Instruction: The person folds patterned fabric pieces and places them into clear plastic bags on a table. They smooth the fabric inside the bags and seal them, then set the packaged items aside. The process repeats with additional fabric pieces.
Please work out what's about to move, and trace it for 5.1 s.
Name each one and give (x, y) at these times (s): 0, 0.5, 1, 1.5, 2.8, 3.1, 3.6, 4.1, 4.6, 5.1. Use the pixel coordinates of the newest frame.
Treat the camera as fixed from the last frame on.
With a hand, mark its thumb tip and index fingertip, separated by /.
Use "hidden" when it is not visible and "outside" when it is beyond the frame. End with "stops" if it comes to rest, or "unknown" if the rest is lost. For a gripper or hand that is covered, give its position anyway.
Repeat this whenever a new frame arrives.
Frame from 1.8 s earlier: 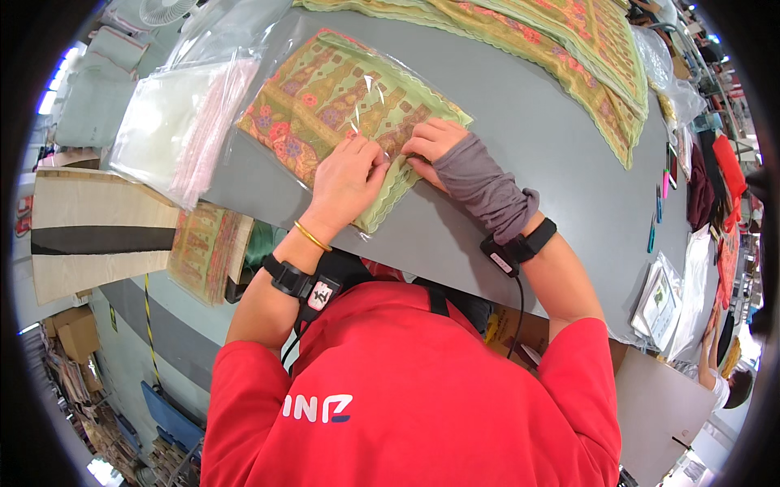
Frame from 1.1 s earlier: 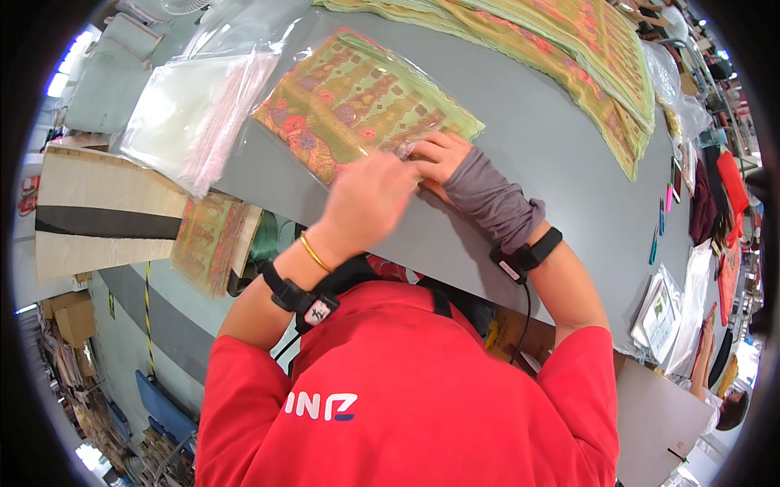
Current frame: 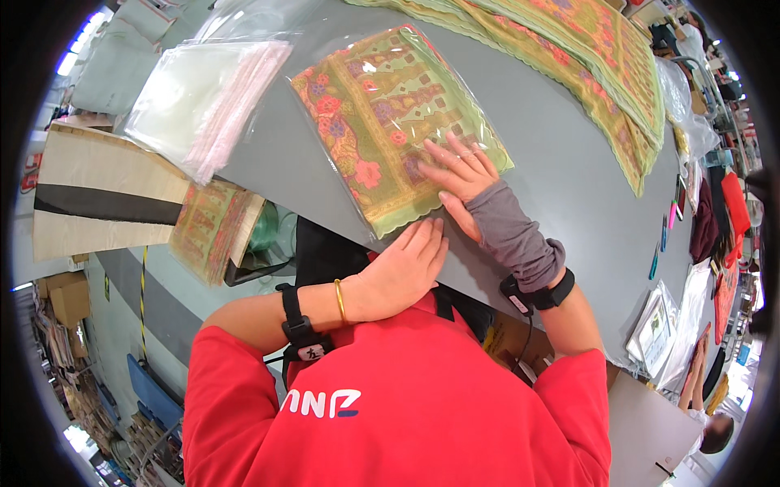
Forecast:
folded green floral fabric: (396, 124) (392, 120) (411, 148) (401, 144) (392, 111) (390, 110) (390, 109) (390, 103) stops
clear plastic bag: (399, 134) (399, 135) (411, 148) (411, 153) (411, 132) (408, 138) (406, 137) (405, 133) stops
thin adhesive liner strip: hidden hidden hidden hidden hidden hidden (492, 211) (492, 211) (482, 210) (475, 210)
left hand: (426, 278)/(440, 240) (439, 281)/(442, 228) (445, 302)/(460, 269) (448, 301)/(462, 273) (368, 75)/(371, 43) (371, 83)/(376, 49) (411, 143)/(431, 116) (407, 142)/(434, 123) (406, 143)/(436, 120) (412, 156)/(436, 137)
right hand: (443, 197)/(421, 159) (424, 182)/(419, 174) (392, 138)/(398, 97) (374, 114)/(390, 70) (370, 68)/(389, 33) (424, 162)/(455, 105) (441, 230)/(448, 183) (435, 222)/(432, 202) (447, 184)/(435, 151) (452, 186)/(453, 163)

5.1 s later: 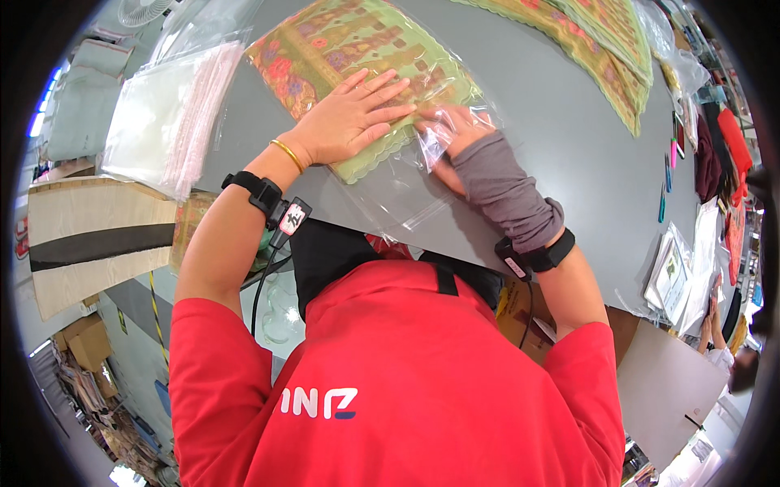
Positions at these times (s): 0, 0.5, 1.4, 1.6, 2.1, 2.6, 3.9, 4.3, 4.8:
clear plastic bag: (378, 100) (375, 103) (375, 94) (371, 99) (371, 91) (372, 88) (372, 88) (368, 82) (370, 81)
thin adhesive liner strip: (463, 171) (458, 172) (456, 172) (461, 167) (580, 336) (569, 340) hidden hidden hidden
left hand: (387, 126)/(409, 103) (400, 138)/(419, 98) (397, 147)/(414, 100) (398, 145)/(413, 96) (323, 105)/(310, 61) (289, 327)/(289, 325) (323, 193)/(338, 160) (355, 138)/(345, 129) (351, 134)/(343, 132)
right hand: (435, 150)/(431, 125) (426, 219)/(412, 213) (421, 233)/(418, 225) (406, 221)/(405, 216) (594, 364)/(589, 362) (453, 354)/(457, 354) (504, 120)/(488, 107) (456, 164)/(454, 129) (459, 161)/(462, 129)

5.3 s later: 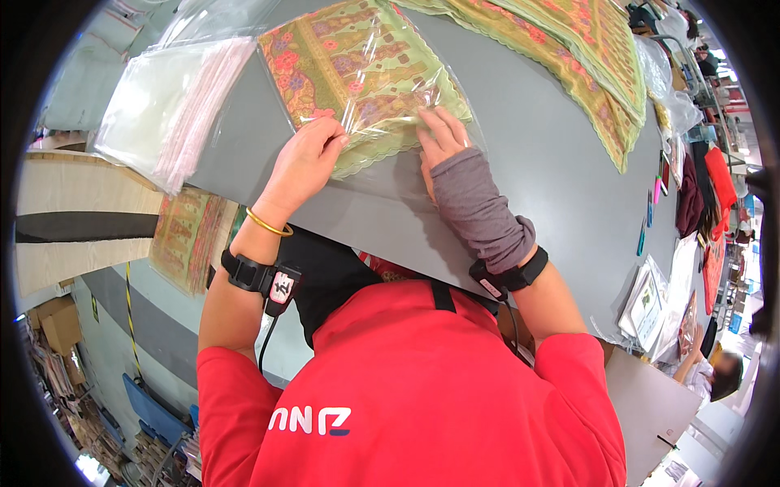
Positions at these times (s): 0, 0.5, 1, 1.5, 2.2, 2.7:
folded green floral fabric: (362, 83) (363, 83) (372, 79) (379, 81) (370, 94) (367, 85)
clear plastic bag: (366, 91) (379, 112) (388, 111) (395, 116) (370, 96) (365, 87)
left hand: (344, 141)/(335, 142) (365, 186)/(376, 147) (398, 161)/(412, 111) (417, 164)/(439, 130) (331, 203)/(324, 187) (337, 187)/(347, 160)
right hand: (428, 154)/(421, 127) (464, 190)/(462, 176) (502, 142)/(499, 128) (508, 188)/(508, 171) (480, 136)/(485, 137) (463, 123)/(454, 89)

